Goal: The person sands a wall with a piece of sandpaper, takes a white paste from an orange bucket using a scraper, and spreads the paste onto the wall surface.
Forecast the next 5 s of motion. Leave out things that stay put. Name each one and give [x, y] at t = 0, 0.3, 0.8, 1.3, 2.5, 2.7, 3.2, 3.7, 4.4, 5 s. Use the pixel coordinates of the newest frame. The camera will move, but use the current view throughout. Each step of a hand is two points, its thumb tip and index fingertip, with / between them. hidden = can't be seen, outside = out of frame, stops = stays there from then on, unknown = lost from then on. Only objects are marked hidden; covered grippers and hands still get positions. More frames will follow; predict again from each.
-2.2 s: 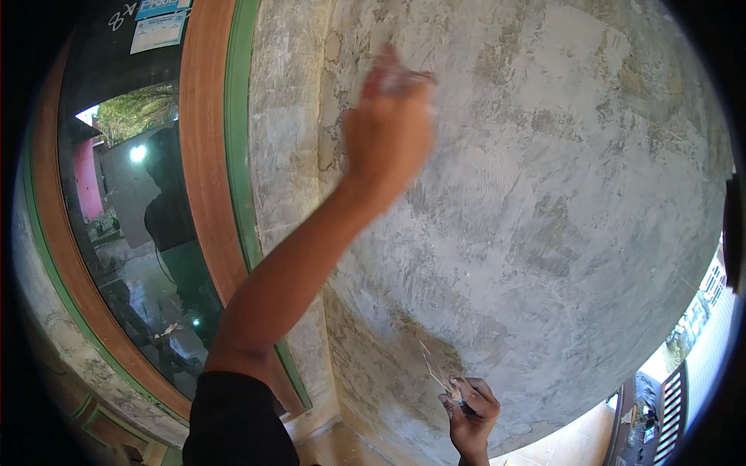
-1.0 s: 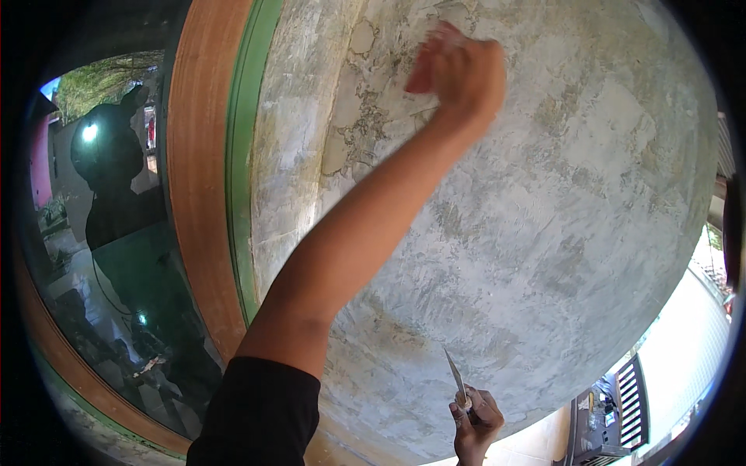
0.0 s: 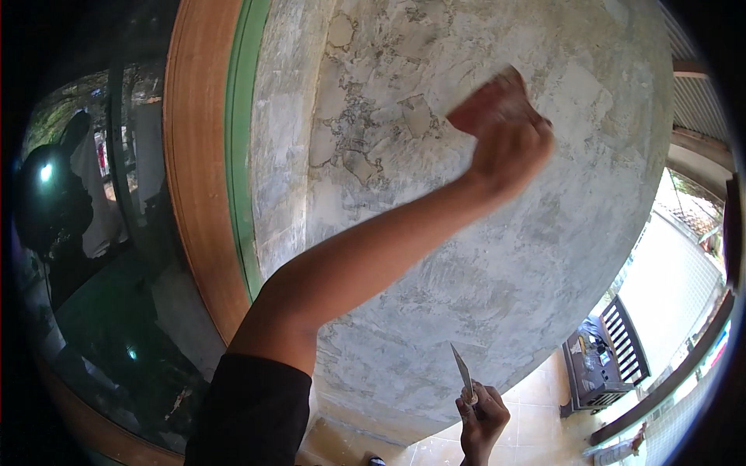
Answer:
red plastic spreader: [487, 105] [480, 104] [457, 282] [405, 356] [435, 460] outside hidden hidden hidden hidden
metal putty knife: [466, 379] [471, 393] [489, 370] [479, 356] [444, 410] [439, 408] [458, 458] outside hidden hidden
left hand: [519, 125]/[518, 126] [504, 126]/[503, 129] [410, 283]/[409, 278] [378, 336]/[375, 335] outside outside unknown
right hand: [455, 402]/[469, 383] [459, 414]/[472, 398] [496, 400]/[477, 404] [474, 387]/[473, 374] [466, 414]/[460, 422] [461, 410]/[449, 423] [491, 450]/[472, 462] outside unknown

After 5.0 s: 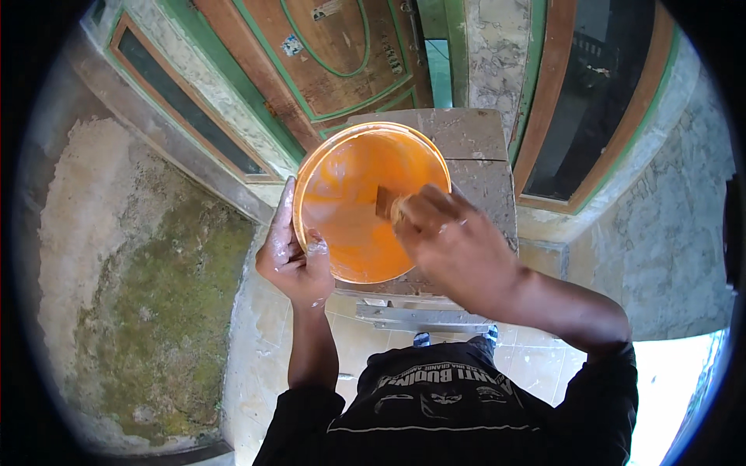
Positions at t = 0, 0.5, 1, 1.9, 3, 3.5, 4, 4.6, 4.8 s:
red plastic spreader: [485, 268] [485, 268] [485, 268] [485, 268] [485, 268] [485, 268] [485, 268] [507, 284] [448, 266]
metal putty knife: [392, 207] [370, 221] [378, 221] [386, 225] [373, 222] [375, 190] [393, 162] [392, 172] [384, 187]
orange bucket: [371, 203] [358, 210] [344, 208] [342, 214] [333, 208] [347, 200] [337, 202] stops
left hand: [317, 224]/[285, 182] [314, 249]/[285, 207] [302, 244]/[267, 209] [304, 249]/[276, 222] [289, 239]/[264, 214] [292, 190]/[280, 161] [334, 279]/[321, 264] [515, 306]/[510, 252] [509, 290]/[510, 260]
right hand: [428, 243]/[412, 221] [401, 233]/[409, 238] [418, 252]/[419, 234] [413, 262]/[421, 235] [408, 264]/[403, 255] [427, 225]/[418, 211] [450, 189]/[431, 192] [464, 185]/[443, 198] [459, 190]/[436, 211]

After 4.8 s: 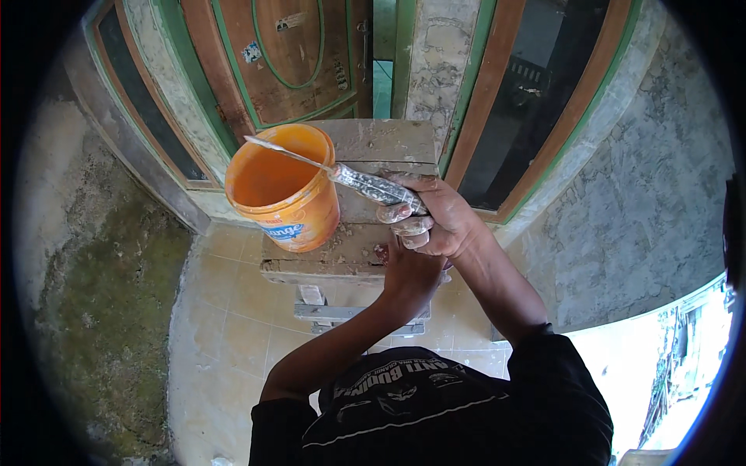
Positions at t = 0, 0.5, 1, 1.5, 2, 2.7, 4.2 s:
red plastic spreader: [384, 253] [412, 260] [340, 261] [364, 314] [448, 302] [545, 317] [516, 386]
metal putty knife: [331, 171] [334, 170] [325, 174] [342, 229] [459, 286] [522, 268] [514, 365]
left hand: [442, 275]/[440, 247] [399, 270]/[407, 244] [340, 280]/[332, 268] [351, 324]/[351, 321] [414, 314]/[410, 310] [504, 322]/[503, 303] [486, 363]/[495, 347]
right hand: [395, 176]/[375, 191] [397, 177]/[378, 192] [396, 186]/[372, 207] [387, 296]/[368, 269] [447, 289]/[441, 269] [539, 310]/[495, 304] [517, 386]/[530, 376]

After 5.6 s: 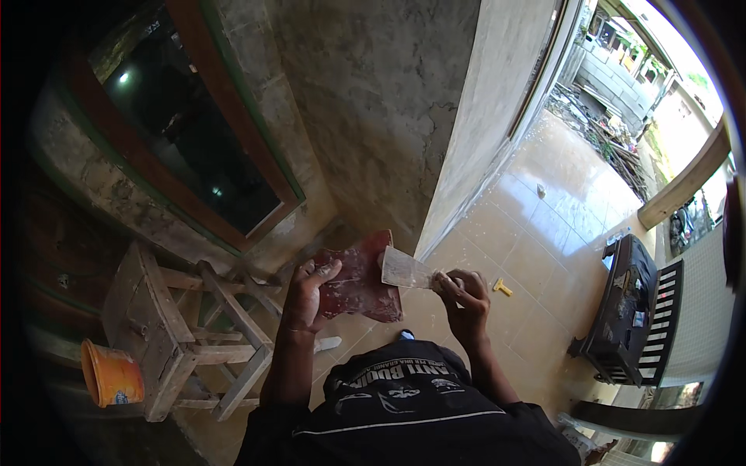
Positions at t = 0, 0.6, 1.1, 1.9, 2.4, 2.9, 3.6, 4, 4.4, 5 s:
red plastic spreader: [359, 282] [382, 210] [350, 196] [342, 156] [337, 195] [321, 177] [319, 184] [332, 177] [344, 171] [376, 113]
metal putty knife: [414, 274] [424, 225] [390, 197] [373, 196] [368, 189] [373, 209] [355, 192] [377, 200] [377, 177] [450, 206]
left hand: [338, 262]/[345, 258] [364, 216]/[369, 210] [335, 172]/[344, 173] [318, 156]/[326, 156] [328, 178]/[334, 180] [308, 163]/[315, 165] [306, 177]/[316, 173] [308, 174]/[319, 170] [318, 166]/[326, 164] [391, 135]/[379, 119]
right hand: [438, 291]/[438, 275] [448, 243]/[436, 257] [409, 217]/[412, 197] [381, 212]/[376, 223] [367, 211]/[372, 204] [386, 228]/[388, 212] [359, 208]/[357, 218] [361, 211]/[372, 197] [378, 205]/[369, 213] [452, 227]/[443, 231]

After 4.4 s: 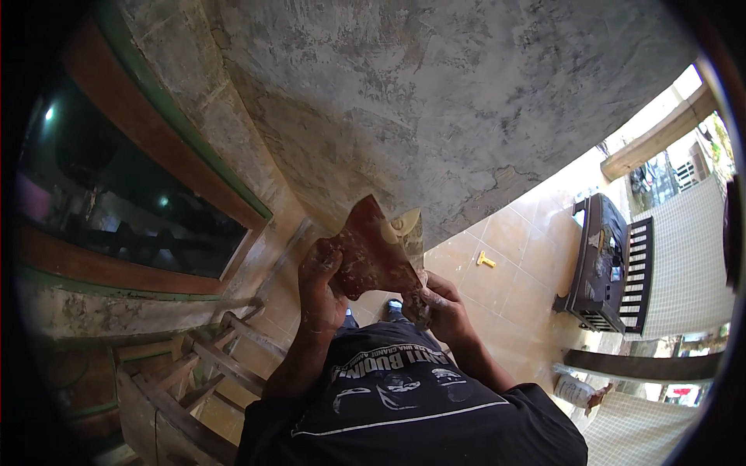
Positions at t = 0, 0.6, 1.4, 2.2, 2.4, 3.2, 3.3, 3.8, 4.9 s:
red plastic spreader: [372, 252] [390, 148] [414, 154] [412, 222] [425, 244] [445, 261] [437, 260] [357, 170] [373, 224]
metal putty knife: [411, 247] [492, 264] [507, 250] [475, 250] [465, 252] [457, 244] [462, 267] [500, 263] [489, 252]
left hand: [335, 253]/[340, 241] [415, 181]/[397, 159] [438, 191]/[430, 164] [401, 250]/[396, 238] [410, 273]/[406, 264] [417, 279]/[413, 260] [405, 276]/[402, 257] [368, 195]/[357, 178] [367, 245]/[359, 231]
right hand: [427, 291]/[409, 293] [500, 292]/[484, 289] [516, 278]/[496, 270] [497, 269]/[483, 278] [490, 268]/[475, 277] [461, 289]/[452, 278] [467, 294]/[457, 286] [503, 292]/[492, 291] [497, 281]/[484, 280]

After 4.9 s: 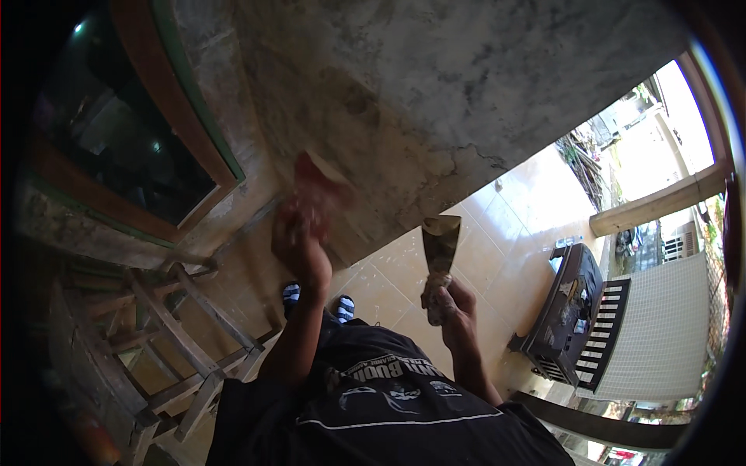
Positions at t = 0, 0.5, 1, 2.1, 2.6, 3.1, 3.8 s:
red plastic spreader: [319, 192] [371, 261] [341, 248] [330, 264] [353, 284] [367, 301] [304, 233]
metal putty knife: [439, 254] [404, 252] [404, 284] [396, 301] [395, 296] [416, 256] [374, 253]
left hand: [307, 212]/[303, 195] [343, 259]/[350, 247] [310, 263]/[307, 248] [307, 280]/[291, 257] [326, 298]/[315, 281] [333, 303]/[330, 284] [274, 221]/[279, 211]
right hand: [441, 288]/[428, 284] [417, 275]/[416, 254] [432, 304]/[416, 298] [418, 324]/[409, 329] [413, 321]/[403, 331] [434, 287]/[421, 302] [399, 272]/[402, 254]

